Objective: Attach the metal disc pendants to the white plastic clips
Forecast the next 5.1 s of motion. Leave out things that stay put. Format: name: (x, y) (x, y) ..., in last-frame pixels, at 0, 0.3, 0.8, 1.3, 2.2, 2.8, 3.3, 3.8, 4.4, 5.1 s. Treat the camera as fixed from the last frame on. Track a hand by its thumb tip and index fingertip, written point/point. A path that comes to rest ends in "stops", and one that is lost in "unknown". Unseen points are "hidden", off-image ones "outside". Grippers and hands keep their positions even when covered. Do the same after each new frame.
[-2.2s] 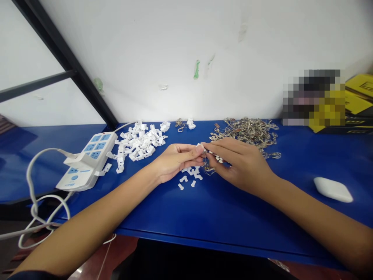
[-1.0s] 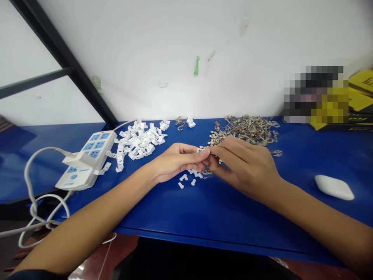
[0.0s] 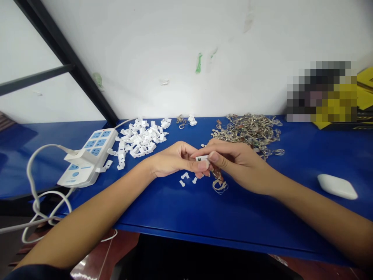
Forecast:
white plastic clip: (202, 159) (208, 155) (207, 161) (209, 161) (208, 156) (208, 143) (211, 140) (205, 132) (207, 141) (206, 140)
metal keychain clasp: (219, 184) (233, 173) (230, 185) (204, 192) (219, 161) (205, 161) (205, 159) (200, 155) (199, 167) (198, 166)
left hand: (210, 168)/(210, 169) (214, 163)/(215, 163) (211, 174)/(214, 171) (215, 182)/(217, 176) (213, 166)/(214, 156) (210, 150)/(215, 152) (211, 148)/(218, 152) (208, 139)/(213, 143) (215, 152)/(216, 159) (211, 151)/(213, 151)
right hand: (208, 157)/(193, 158) (211, 152)/(200, 161) (208, 156)/(204, 167) (210, 152)/(211, 164) (209, 149)/(212, 153) (216, 146)/(215, 149) (215, 146)/(214, 149) (218, 147)/(205, 140) (221, 143)/(205, 138) (213, 147)/(208, 150)

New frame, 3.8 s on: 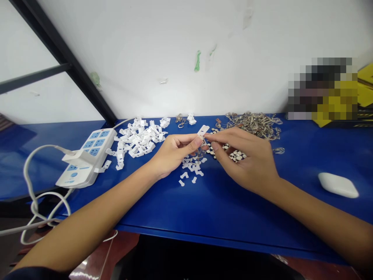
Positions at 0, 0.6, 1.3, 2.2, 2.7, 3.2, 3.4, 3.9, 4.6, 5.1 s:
white plastic clip: (203, 131) (205, 141) (204, 139) (207, 139) (202, 143) (196, 141) (199, 137) (212, 127) (205, 148) (202, 141)
metal keychain clasp: (199, 154) (198, 167) (197, 166) (192, 168) (195, 174) (192, 168) (193, 162) (206, 157) (190, 172) (190, 165)
left hand: (206, 139)/(212, 142) (213, 152)/(215, 158) (209, 150)/(212, 150) (211, 141)/(218, 159) (209, 143)/(219, 152) (202, 139)/(212, 146) (204, 135)/(215, 141) (218, 128)/(228, 133) (205, 151)/(207, 156) (202, 143)/(205, 150)
right hand: (217, 146)/(204, 139) (220, 142)/(204, 138) (212, 147)/(207, 150) (211, 151)/(208, 151) (209, 152)/(207, 155) (215, 145)/(213, 147) (221, 140)/(217, 141) (233, 126)/(229, 128) (210, 151)/(211, 155) (213, 150)/(214, 152)

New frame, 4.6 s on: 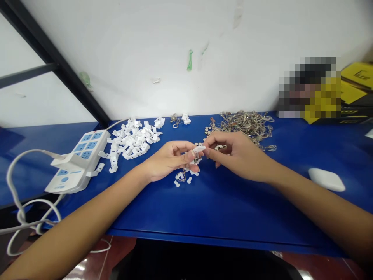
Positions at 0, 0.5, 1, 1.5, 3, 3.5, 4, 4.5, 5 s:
white plastic clip: (199, 149) (196, 141) (199, 145) (199, 143) (196, 145) (193, 140) (205, 141) (149, 126) hidden
metal keychain clasp: (184, 173) (185, 166) (185, 169) (185, 172) (192, 167) (198, 163) hidden hidden hidden
small dark circuit board: hidden hidden hidden hidden (198, 149) (202, 144) (212, 135) (249, 104) hidden
left hand: (199, 151)/(202, 156) (196, 143)/(199, 150) (199, 147)/(198, 155) (199, 147)/(199, 153) (204, 160)/(202, 147) (201, 151)/(198, 143) (213, 148)/(207, 146) (156, 129)/(150, 126) (161, 131)/(163, 130)
right hand: (204, 151)/(205, 155) (207, 150)/(208, 152) (204, 155)/(199, 156) (204, 155)/(200, 155) (199, 152)/(201, 154) (203, 142)/(208, 147) (211, 137)/(214, 139) (249, 101)/(252, 108) (235, 109)/(232, 112)

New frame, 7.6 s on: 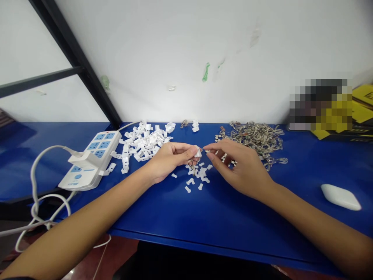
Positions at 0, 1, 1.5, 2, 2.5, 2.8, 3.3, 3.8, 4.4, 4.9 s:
white plastic clip: (198, 152) (197, 156) (196, 161) (198, 167) (198, 172) (202, 174) (208, 169) (206, 155) (205, 149) (205, 149)
metal keychain clasp: (193, 166) (206, 175) (212, 176) (206, 188) (206, 192) (205, 204) (200, 180) (204, 181) (200, 178) (201, 179)
left hand: (199, 150)/(201, 153) (206, 157)/(206, 166) (207, 163)/(208, 169) (204, 172)/(205, 176) (203, 185)/(203, 182) (204, 192)/(207, 184) (208, 175)/(212, 166) (210, 171)/(211, 164) (208, 164)/(212, 161) (208, 164)/(210, 165)
right hand: (211, 156)/(204, 153) (209, 164)/(201, 159) (210, 166)/(202, 164) (209, 167)/(194, 164) (204, 173)/(190, 170) (206, 168)/(202, 178) (217, 149)/(212, 154) (213, 152)/(212, 156) (217, 153)/(215, 156) (213, 157)/(212, 160)

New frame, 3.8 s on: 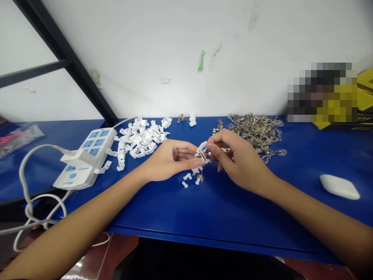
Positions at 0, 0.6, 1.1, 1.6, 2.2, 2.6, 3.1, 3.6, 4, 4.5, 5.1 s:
white plastic clip: (202, 149) (201, 144) (200, 143) (200, 142) (199, 147) (197, 149) (191, 145) (217, 128) (217, 129) (199, 139) (199, 143)
metal keychain clasp: (200, 176) (195, 174) (197, 174) (198, 172) (191, 175) (193, 174) (189, 169) (213, 142) (201, 149) (185, 159) (192, 162)
left hand: (206, 165)/(207, 159) (203, 159)/(208, 156) (204, 159)/(206, 159) (203, 155)/(205, 157) (202, 154)/(209, 153) (204, 150)/(209, 159) (195, 145)/(206, 151) (228, 128)/(231, 136) (230, 131)/(229, 138) (204, 140)/(209, 151) (201, 144)/(204, 151)
right hand: (209, 146)/(208, 150) (212, 147)/(211, 150) (209, 152)/(208, 155) (209, 153)/(203, 153) (206, 160)/(202, 161) (202, 159)/(202, 165) (206, 156)/(205, 159) (212, 152)/(208, 153) (213, 150)/(207, 152) (214, 143)/(214, 145) (207, 148)/(209, 153)

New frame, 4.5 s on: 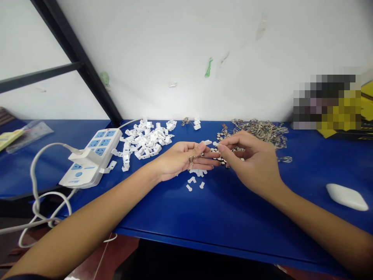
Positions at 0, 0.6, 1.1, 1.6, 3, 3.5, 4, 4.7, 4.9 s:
white plastic clip: (206, 143) (206, 147) (211, 157) (209, 150) (210, 153) (197, 139) (168, 136) hidden hidden
metal keychain clasp: (191, 162) (197, 165) (199, 172) (197, 173) (202, 177) hidden hidden hidden hidden
left hand: (210, 144)/(215, 155) (208, 147)/(210, 155) (215, 159)/(213, 167) (209, 153)/(213, 161) (217, 160)/(217, 159) (206, 145)/(205, 149) (170, 136)/(163, 133) (188, 139)/(193, 141) (180, 128)/(184, 131)
right hand: (221, 148)/(220, 149) (213, 152)/(215, 157) (207, 162)/(211, 166) (246, 214)/(244, 202) (209, 162)/(209, 165) (230, 137)/(232, 144) (278, 124)/(276, 125) (197, 128)/(201, 127) (198, 131)/(199, 127)

